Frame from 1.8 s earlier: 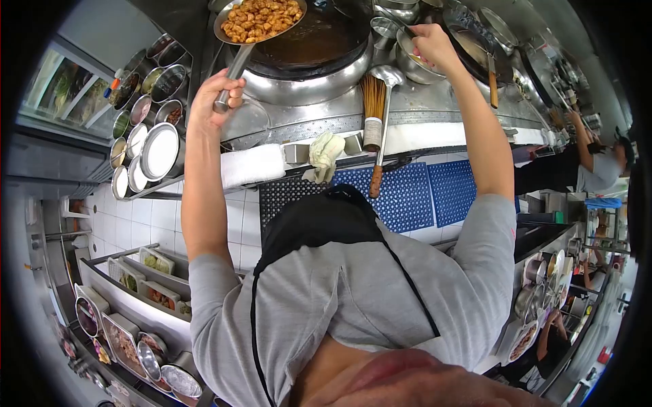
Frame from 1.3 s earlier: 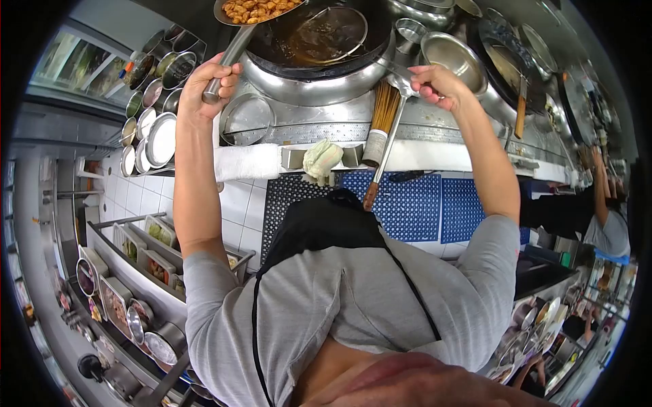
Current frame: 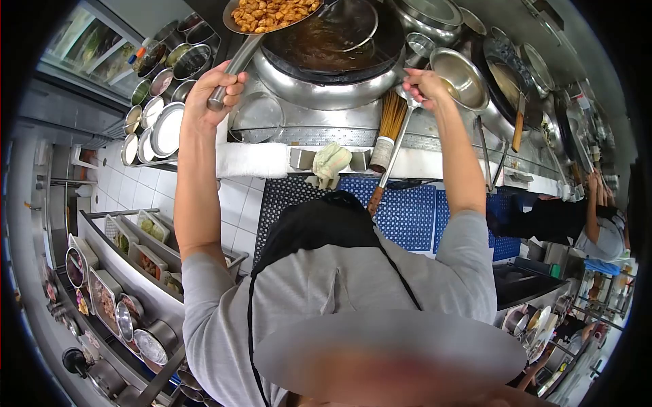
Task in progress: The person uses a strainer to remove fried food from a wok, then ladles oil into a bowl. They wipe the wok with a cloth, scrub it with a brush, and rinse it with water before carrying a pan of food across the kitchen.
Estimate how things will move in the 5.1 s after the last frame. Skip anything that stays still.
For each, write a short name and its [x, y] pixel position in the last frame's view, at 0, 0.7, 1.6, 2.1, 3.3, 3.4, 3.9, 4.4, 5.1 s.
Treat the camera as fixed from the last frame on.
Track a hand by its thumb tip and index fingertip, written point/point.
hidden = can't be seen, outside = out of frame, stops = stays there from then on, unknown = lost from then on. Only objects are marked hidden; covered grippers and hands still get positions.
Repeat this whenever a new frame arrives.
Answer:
perforated steel scoop of fried food: [271, 14] [267, 15] [327, 8] [333, 9] [251, 107] [248, 108] [249, 115] [247, 116] [253, 115]
wire mesh strainer with metal handle: [345, 26] [318, 31] [494, 16] [479, 14] [375, 29] [392, 29] [462, 75] [476, 82] [474, 81]
left hand: [230, 77]/[244, 61] [228, 87]/[237, 72] [329, 73]/[326, 55] [344, 71]/[339, 54] [237, 187]/[238, 164] [233, 188]/[234, 166] [219, 194]/[219, 171] [239, 173]/[226, 160] [380, 150]/[376, 139]
right hand: [407, 80]/[407, 70] [381, 90]/[381, 84] [503, 32]/[502, 31] [496, 38]/[500, 36] [417, 114]/[418, 103] [425, 117]/[425, 105] [447, 135]/[451, 131] [449, 140]/[447, 135] [505, 156]/[504, 150]

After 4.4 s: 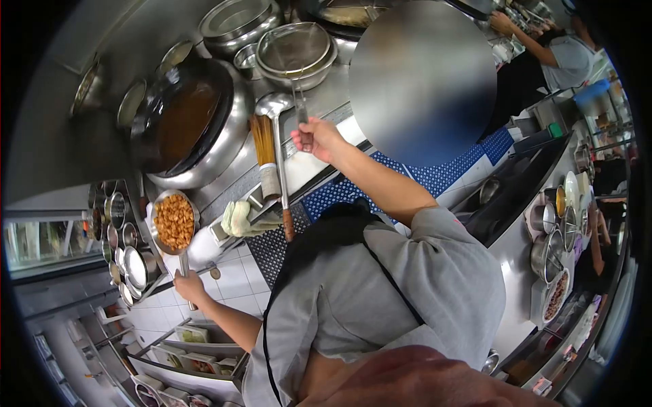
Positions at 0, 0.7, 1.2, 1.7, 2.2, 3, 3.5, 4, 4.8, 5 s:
mesh skimmer with wooden handle: [371, 16] [371, 16] [370, 17] [392, 9] [386, 7] [389, 6] outside outside [369, 18] [369, 18]
left hand: [189, 271]/[176, 268] [242, 193]/[233, 188] [302, 118]/[307, 116] [297, 120]/[292, 119] [308, 117]/[305, 113] [307, 121]/[308, 115] [312, 124]/[310, 117] [311, 125]/[309, 119] [308, 122]/[297, 107] [306, 118]/[297, 102]
right hand: [302, 125]/[302, 121] [382, 82]/[379, 76] [382, 57]/[384, 31] [401, 19]/[401, 20] [413, 32]/[407, 26] [422, 46]/[412, 21] [398, 27]/[394, 10] [403, 28]/[399, 9] [431, 75]/[428, 72] [441, 112]/[438, 112]

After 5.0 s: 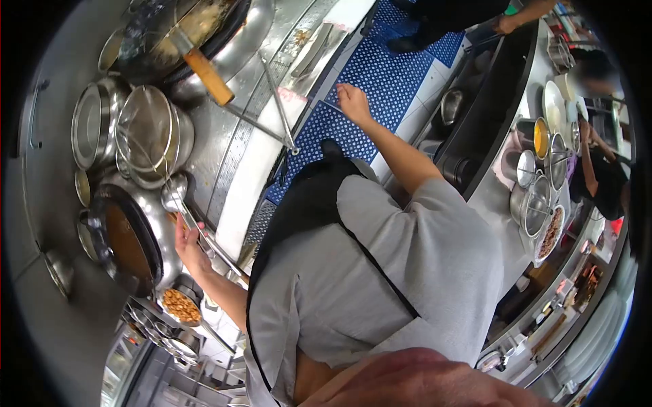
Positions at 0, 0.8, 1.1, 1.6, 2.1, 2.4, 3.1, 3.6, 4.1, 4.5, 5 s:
mesh skimmer with wooden handle: [180, 42] [180, 42] [180, 42] [180, 42] [181, 5] [193, 29] [177, 32] [198, 28] [199, 30] [180, 40] [180, 40]
left hand: [195, 229]/[179, 214] [181, 234]/[173, 223] [181, 231]/[173, 221] [178, 257]/[177, 249] [191, 288]/[187, 280] [197, 296]/[191, 289] [206, 267]/[193, 250] [235, 261]/[234, 243] [279, 185]/[289, 169] [326, 223]/[333, 222] [312, 208]/[314, 204]
right hand: [340, 88]/[338, 86] [336, 48]/[333, 45] [345, 55]/[339, 58] [305, 75]/[303, 73] [191, 50]/[197, 36] [187, 58]/[188, 56] [203, 95]/[198, 70] [204, 97]/[199, 65] [190, 78]/[192, 76] [296, 134]/[281, 147] [395, 278]/[382, 287]

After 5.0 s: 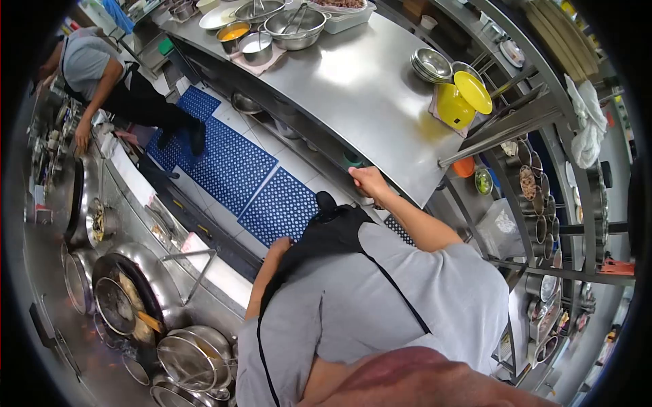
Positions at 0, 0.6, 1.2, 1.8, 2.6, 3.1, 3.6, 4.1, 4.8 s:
mesh skimmer with wooden handle: [134, 312] [134, 312] [134, 312] [134, 312] [134, 312] [129, 309] [109, 289] [94, 264] [118, 300]
left hand: [292, 246]/[291, 243] [267, 230]/[262, 225] [263, 242]/[263, 236] [232, 182]/[234, 181] [243, 287]/[224, 285] [273, 376]/[262, 381] [247, 385]/[246, 384] outside outside
right hand: [350, 169]/[360, 184] [357, 62]/[358, 66] [340, 64]/[342, 67] [333, 64]/[337, 71] [151, 320]/[159, 315] [134, 303]/[139, 303] [126, 288]/[126, 287] [107, 259]/[108, 257] [126, 283]/[124, 285]

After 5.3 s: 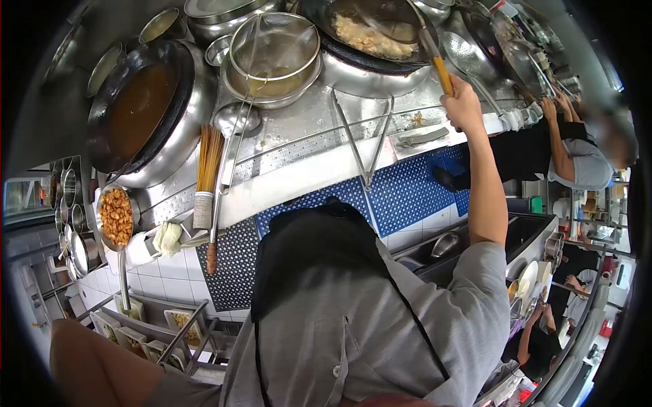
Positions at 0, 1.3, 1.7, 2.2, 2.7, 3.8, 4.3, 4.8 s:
mesh skimmer with wooden handle: [428, 43] [404, 22] [414, 49] [413, 17] [407, 49] [390, 41] [391, 20] [398, 34]
right hand: [448, 95]/[445, 83] [420, 79]/[417, 61] [426, 105]/[422, 88] [418, 58]/[415, 56] [421, 94]/[418, 82] [401, 81]/[400, 75] [394, 67]/[392, 64] [403, 79]/[399, 77]

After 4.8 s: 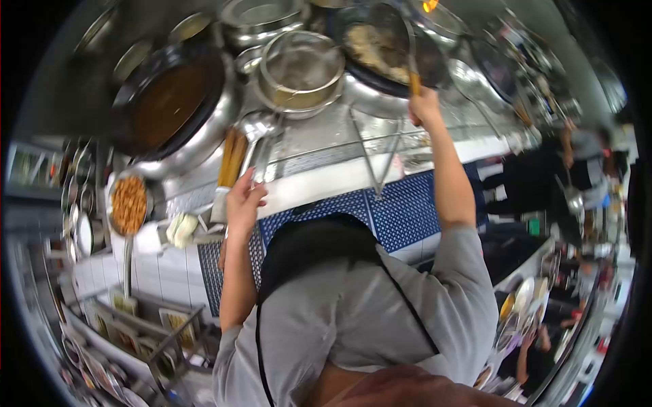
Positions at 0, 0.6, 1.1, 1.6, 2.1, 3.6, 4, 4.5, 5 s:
mesh skimmer with wooden handle: [412, 61] [434, 64] [410, 68] [416, 75] [421, 56] [395, 67] stops
left hand: [262, 187]/[254, 170] [239, 196]/[230, 185] [243, 191]/[234, 178] [244, 187]/[235, 171] [229, 192]/[223, 178] [338, 150]/[337, 131] [367, 155]/[370, 139] [366, 163]/[369, 148] [323, 165]/[325, 150]
right hand: [414, 101]/[410, 99] [422, 80]/[420, 82] [419, 101]/[419, 97] [418, 121]/[417, 108] [409, 91]/[421, 82] [408, 177]/[402, 172] [413, 168]/[410, 167] [428, 165]/[420, 167] [372, 245]/[373, 243]

